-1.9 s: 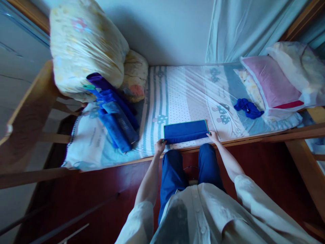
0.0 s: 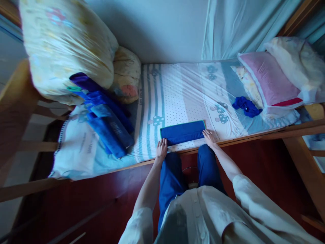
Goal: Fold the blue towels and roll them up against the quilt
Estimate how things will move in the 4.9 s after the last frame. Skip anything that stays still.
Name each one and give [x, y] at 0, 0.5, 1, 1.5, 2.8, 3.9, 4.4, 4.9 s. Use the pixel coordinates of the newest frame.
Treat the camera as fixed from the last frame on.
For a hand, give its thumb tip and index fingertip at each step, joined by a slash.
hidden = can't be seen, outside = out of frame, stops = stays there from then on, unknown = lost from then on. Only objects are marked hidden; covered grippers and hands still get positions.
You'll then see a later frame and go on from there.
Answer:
left hand: [165, 146]/[167, 138] [163, 150]/[167, 143] [161, 152]/[165, 146] [162, 142]/[161, 144] [165, 150]/[166, 142] [161, 141]/[161, 138] [161, 138]/[159, 137] [161, 138]/[159, 138]
right hand: [206, 136]/[201, 131] [206, 139]/[202, 136] [207, 138]/[203, 135] [205, 133]/[206, 135] [203, 141]/[199, 135] [203, 132]/[201, 128] [200, 129]/[202, 128] [200, 129]/[203, 128]

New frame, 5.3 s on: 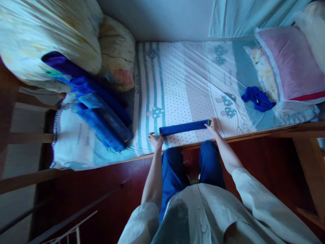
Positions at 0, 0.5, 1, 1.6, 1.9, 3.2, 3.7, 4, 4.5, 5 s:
blue towel with green trim: [184, 127] [185, 127] [185, 124] [175, 117] [156, 120] [118, 84] [126, 88] stops
left hand: [160, 134]/[155, 132] [167, 132]/[169, 133] [165, 124]/[162, 128] [160, 120]/[159, 117] [149, 131]/[142, 118] [132, 100]/[125, 96] [173, 134]/[170, 125] [184, 143]/[185, 134] [196, 139]/[197, 128] [194, 139]/[196, 128]
right hand: [204, 123]/[208, 120] [204, 123]/[207, 119] [204, 124]/[207, 116] [160, 125]/[165, 120] [131, 123]/[139, 118] [81, 81]/[93, 77] [139, 115]/[148, 100] [201, 137]/[202, 133] [238, 114]/[240, 109] unknown

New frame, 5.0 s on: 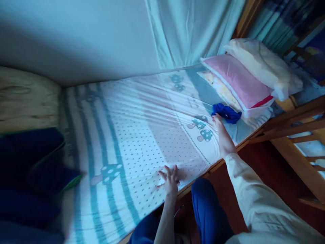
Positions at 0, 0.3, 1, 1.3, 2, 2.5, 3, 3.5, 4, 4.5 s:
plain royal blue towel: [226, 113] [224, 114] [205, 193] outside outside outside hidden hidden outside outside
left hand: [176, 182]/[175, 165] [178, 182]/[176, 164] [176, 223]/[178, 205] outside outside unknown

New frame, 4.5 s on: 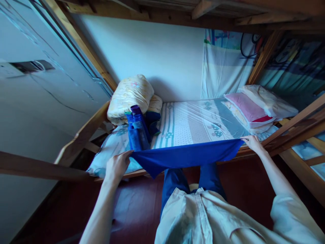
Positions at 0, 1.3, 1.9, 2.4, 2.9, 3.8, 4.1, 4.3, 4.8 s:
plain royal blue towel: [186, 155] [188, 130] [188, 126] [188, 136] [189, 140] [186, 134] stops
left hand: [126, 158]/[133, 151] [146, 127]/[148, 126] [153, 140]/[156, 138] [158, 155]/[160, 158] [157, 162]/[160, 163] [181, 147]/[181, 142] stops
right hand: [242, 139]/[238, 139] [227, 118]/[225, 118] [224, 127]/[221, 127] [215, 142]/[215, 141] [224, 144]/[222, 146] [185, 147]/[182, 143] [190, 145]/[187, 142] [199, 142]/[197, 139] [217, 139]/[216, 136]

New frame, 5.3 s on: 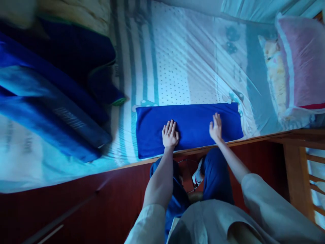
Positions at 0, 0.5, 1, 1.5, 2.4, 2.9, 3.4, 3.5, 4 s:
left hand: [176, 131]/[175, 121] [176, 131]/[175, 121] [154, 135]/[153, 124] [175, 127]/[173, 116] [183, 122]/[184, 112] stops
right hand: [211, 122]/[212, 114] [185, 128]/[185, 118] [184, 128]/[185, 118] [184, 128]/[185, 118] [183, 127]/[184, 119] [185, 127]/[183, 118] [218, 111]/[221, 103] [221, 110]/[224, 102] [229, 106]/[232, 100]

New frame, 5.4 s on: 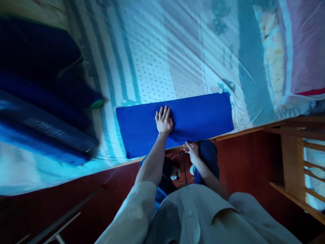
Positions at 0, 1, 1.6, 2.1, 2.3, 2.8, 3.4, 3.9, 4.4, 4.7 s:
plain royal blue towel: [177, 123] [181, 135] [200, 173] outside outside outside [175, 168] [162, 120] [173, 125] [175, 129]
left hand: [171, 118]/[170, 108] [180, 96]/[181, 97] [148, 102]/[152, 100] unknown
right hand: [185, 140]/[186, 145] [189, 150]/[191, 151] [238, 155]/[234, 149] outside/[311, 153] [320, 223]/[303, 169] [270, 198]/[273, 177] [223, 113]/[230, 105] [206, 118]/[206, 116] [197, 133]/[197, 132] [200, 136]/[201, 136]

